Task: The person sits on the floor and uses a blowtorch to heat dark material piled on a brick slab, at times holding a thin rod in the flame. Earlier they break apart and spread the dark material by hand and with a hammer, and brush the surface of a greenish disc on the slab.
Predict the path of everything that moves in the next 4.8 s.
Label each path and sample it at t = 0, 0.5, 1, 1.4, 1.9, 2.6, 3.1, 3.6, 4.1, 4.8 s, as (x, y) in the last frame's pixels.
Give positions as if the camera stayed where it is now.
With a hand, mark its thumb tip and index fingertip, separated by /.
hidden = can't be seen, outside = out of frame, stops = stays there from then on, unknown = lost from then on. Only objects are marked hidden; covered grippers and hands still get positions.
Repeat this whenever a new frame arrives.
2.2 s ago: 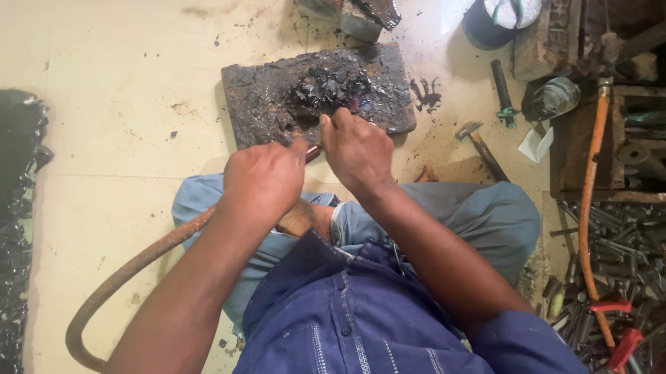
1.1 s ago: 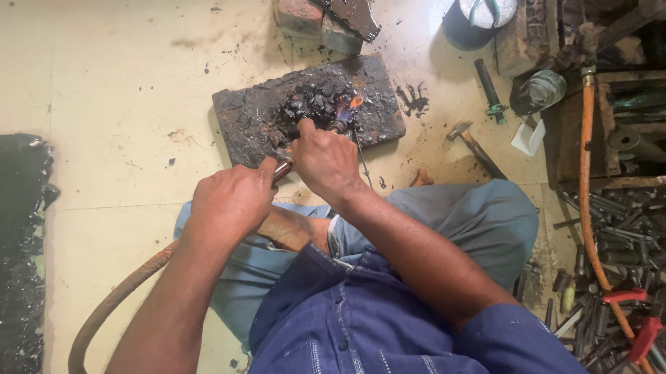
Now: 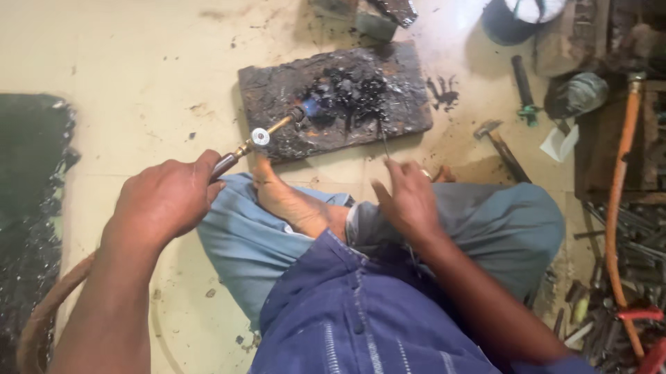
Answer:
brass blowtorch with hose: (253, 142) (235, 153) (234, 155) (259, 156) (274, 147) (259, 142) (313, 135) (330, 99) (321, 107) (315, 114)
thin metal rod: (389, 159) (397, 170) (343, 168) (376, 172) (365, 173) (340, 165) (412, 165) (412, 158) (432, 125) (415, 120)
left hand: (219, 187)/(207, 173) (201, 196)/(195, 182) (200, 198)/(194, 184) (222, 198)/(218, 180) (238, 190)/(232, 169) (223, 186)/(218, 171) (276, 174)/(267, 155) (300, 137)/(287, 119) (288, 147)/(279, 129) (280, 156)/(271, 135)
right hand: (373, 181)/(385, 156) (411, 199)/(408, 183) (354, 180)/(348, 171) (392, 195)/(390, 185) (380, 194)/(378, 181) (352, 186)/(348, 172) (419, 182)/(418, 167) (421, 177)/(420, 164) (460, 140)/(454, 132) (435, 137)/(432, 131)

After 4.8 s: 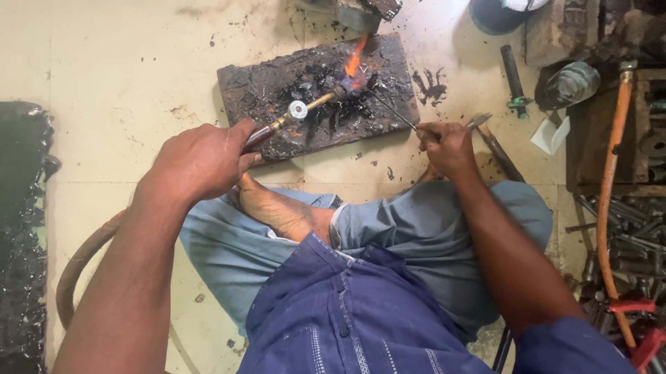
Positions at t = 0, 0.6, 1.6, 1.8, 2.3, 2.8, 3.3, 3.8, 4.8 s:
brass blowtorch with hose: (290, 115) (245, 128) (217, 142) (222, 145) (214, 138) (214, 127) (211, 141) (229, 155) (223, 150)
thin metal rod: (401, 116) (395, 144) (337, 146) (349, 153) (331, 132) (341, 152) (341, 146) (377, 146) (341, 151)
left hand: (254, 161)/(245, 139) (206, 173)/(197, 157) (178, 190)/(170, 174) (181, 192)/(175, 176) (175, 185)/(169, 167) (180, 177)/(172, 154) (177, 187)/(174, 170) (188, 198)/(184, 184) (184, 195)/(178, 181)
right hand: (422, 133)/(419, 127) (415, 153)/(408, 148) (367, 169)/(347, 152) (381, 175)/(363, 162) (353, 151)/(339, 139) (360, 170)/(348, 155) (372, 169)/(356, 157) (398, 169)/(387, 156) (376, 181)/(357, 163)

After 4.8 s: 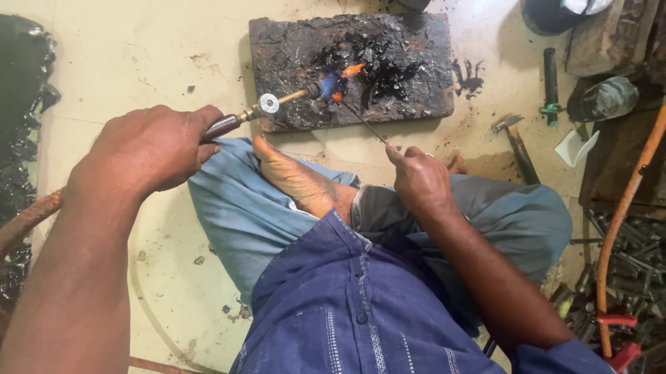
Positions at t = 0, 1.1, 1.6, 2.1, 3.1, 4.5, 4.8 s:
brass blowtorch with hose: (260, 108) (287, 74) (253, 78) (274, 92) (303, 96) (300, 89) (294, 97)
thin metal rod: (373, 130) (390, 118) (381, 104) (378, 137) (416, 133) (430, 130) (403, 99)
left hand: (215, 150)/(207, 133) (235, 116)/(232, 94) (209, 124)/(200, 108) (227, 134)/(224, 116) (254, 132)/(255, 110) (255, 130)/(251, 106) (251, 137)/(244, 114)
right hand: (405, 167)/(387, 145) (396, 136)/(394, 120) (398, 125)/(391, 113) (396, 151)/(385, 137) (437, 152)/(428, 138) (452, 149)/(447, 137) (423, 120)/(416, 105)

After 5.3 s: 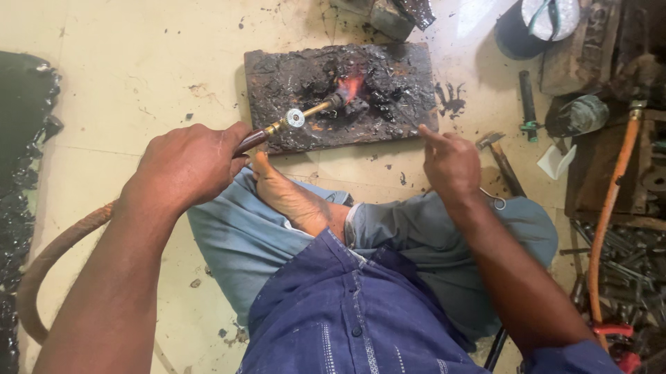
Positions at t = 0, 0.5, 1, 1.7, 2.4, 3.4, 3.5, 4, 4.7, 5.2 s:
brass blowtorch with hose: (287, 122) (291, 126) (287, 122) (287, 121) (341, 127) (338, 134) (335, 135) (307, 120) (319, 126) (311, 126)
thin metal rod: (415, 124) (393, 145) (418, 117) (398, 132) (421, 150) (428, 156) (429, 154) (431, 138) (418, 130) (431, 133)
left hand: (244, 162)/(238, 141) (247, 166)/(243, 144) (247, 162)/(240, 143) (246, 162)/(240, 141) (293, 160)/(293, 137) (285, 165)/(291, 145) (284, 169)/(286, 147) (265, 163)/(261, 138) (278, 164)/(273, 143) (265, 163)/(265, 139)
right hand: (426, 138)/(421, 126) (410, 161)/(407, 151) (427, 132)/(423, 119) (417, 156)/(410, 145) (444, 176)/(436, 163) (450, 178)/(440, 166) (451, 177)/(441, 166) (445, 160)/(439, 147) (436, 151)/(430, 137) (446, 152)/(440, 139)

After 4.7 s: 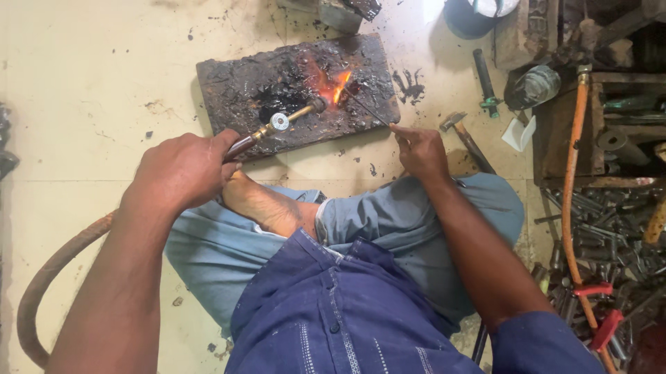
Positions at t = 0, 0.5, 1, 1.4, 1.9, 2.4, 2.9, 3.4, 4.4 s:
brass blowtorch with hose: (272, 126) (262, 127) (233, 122) (210, 126) (280, 121) (298, 109) (307, 112) (298, 117) (286, 121)
thin metal rod: (379, 118) (390, 119) (350, 117) (348, 134) (404, 128) (386, 114) (386, 121) (393, 126) (396, 120)
left hand: (234, 169)/(228, 148) (219, 169)/(218, 145) (195, 171)/(189, 150) (173, 173)/(169, 155) (240, 165)/(236, 142) (262, 152)/(250, 132) (269, 153)/(263, 133) (260, 157)/(256, 137) (246, 164)/(242, 143)
right hand: (399, 137)/(391, 124) (407, 137)/(400, 124) (366, 136)/(356, 123) (381, 160)/(364, 143) (419, 149)/(413, 136) (400, 131)/(394, 121) (405, 144)/(399, 133) (408, 142)/(402, 131) (411, 136)/(403, 124)

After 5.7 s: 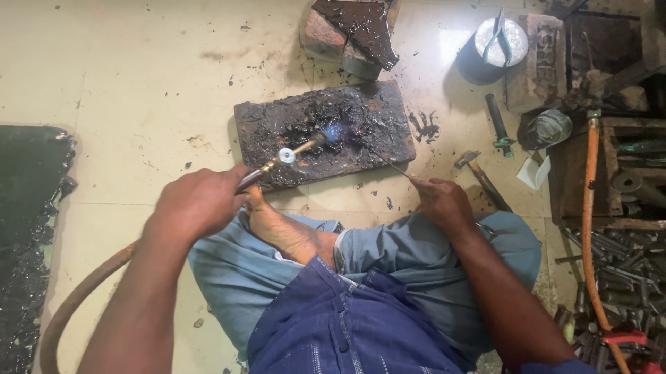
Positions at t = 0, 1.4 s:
brass blowtorch with hose: (279, 160) (236, 177)
thin metal rod: (396, 168) (342, 178)
left hand: (243, 200)/(242, 180) (197, 221)/(197, 203)
right hand: (418, 188)/(409, 176) (367, 197)/(353, 183)

